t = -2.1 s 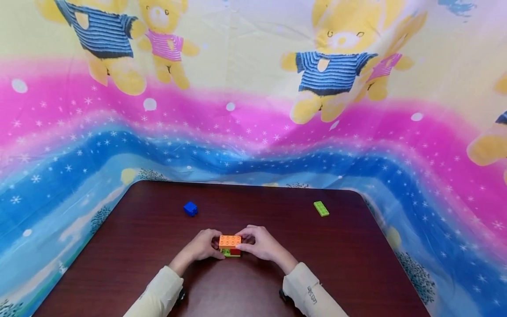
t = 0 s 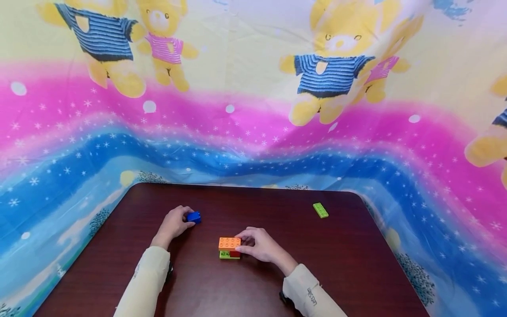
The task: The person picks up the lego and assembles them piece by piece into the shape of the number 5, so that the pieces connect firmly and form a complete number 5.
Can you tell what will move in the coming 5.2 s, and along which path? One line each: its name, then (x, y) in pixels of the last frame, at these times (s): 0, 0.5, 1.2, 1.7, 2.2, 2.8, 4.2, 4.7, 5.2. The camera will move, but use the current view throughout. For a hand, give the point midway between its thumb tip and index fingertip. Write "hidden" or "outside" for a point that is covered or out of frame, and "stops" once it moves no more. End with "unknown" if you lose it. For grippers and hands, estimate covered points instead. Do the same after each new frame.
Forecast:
blue square lego brick: (194, 217) (194, 218) (204, 221) (211, 225) (216, 231) (220, 236) stops
left hand: (196, 219) (195, 221) (205, 223) (212, 228) (218, 236) (223, 240) (227, 241) stops

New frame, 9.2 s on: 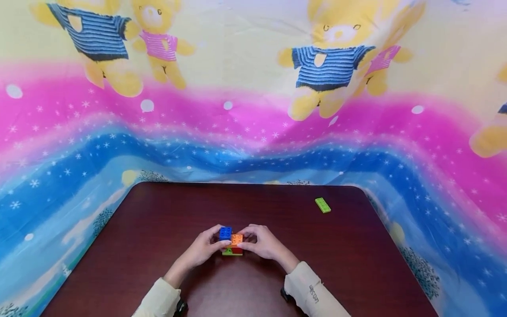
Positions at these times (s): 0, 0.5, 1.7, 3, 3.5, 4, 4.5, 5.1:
lime green flat lego plate: (322, 205) (322, 205) (322, 205) (307, 206) (292, 206) (281, 206) (267, 208) (252, 215)
right hand: (239, 242) (240, 242) (330, 204) (314, 207) (298, 208) (287, 209) (272, 211) (257, 218)

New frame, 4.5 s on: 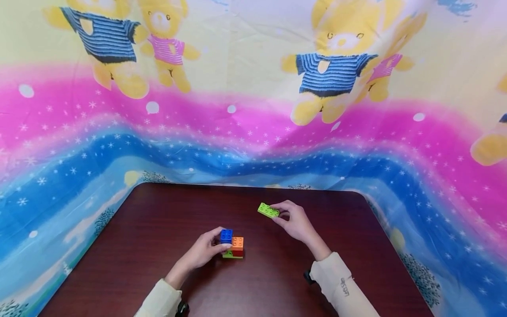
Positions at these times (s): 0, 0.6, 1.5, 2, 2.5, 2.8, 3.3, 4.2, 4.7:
lime green flat lego plate: (269, 210) (254, 217) (238, 227) (233, 230) stops
right hand: (274, 214) (259, 221) (243, 230) (239, 234) (238, 235) (236, 236) stops

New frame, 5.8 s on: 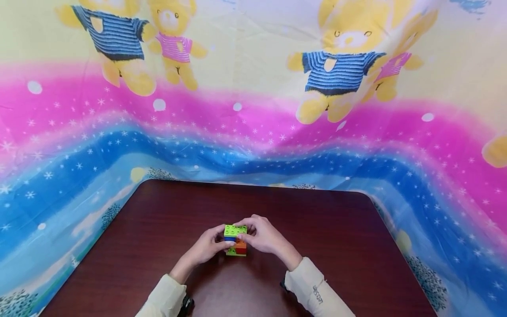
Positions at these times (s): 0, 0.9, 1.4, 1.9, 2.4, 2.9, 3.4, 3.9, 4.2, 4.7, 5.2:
blue square lego brick: (230, 239) (229, 239) (229, 239) (230, 239) (229, 239) (229, 239) (230, 239) (232, 233) (234, 230) (236, 225) (239, 222)
lime green flat lego plate: (235, 231) (235, 231) (235, 231) (235, 231) (236, 231) (235, 231) (236, 231) (238, 224) (239, 221) (242, 216) (244, 214)
left hand: (237, 239) (237, 239) (237, 239) (237, 238) (237, 239) (237, 238) (237, 238) (239, 229) (240, 225) (240, 220) (241, 218)
right hand: (238, 233) (238, 234) (238, 234) (238, 233) (238, 233) (245, 241) (243, 246) (246, 246) (247, 244) (248, 236) (251, 236)

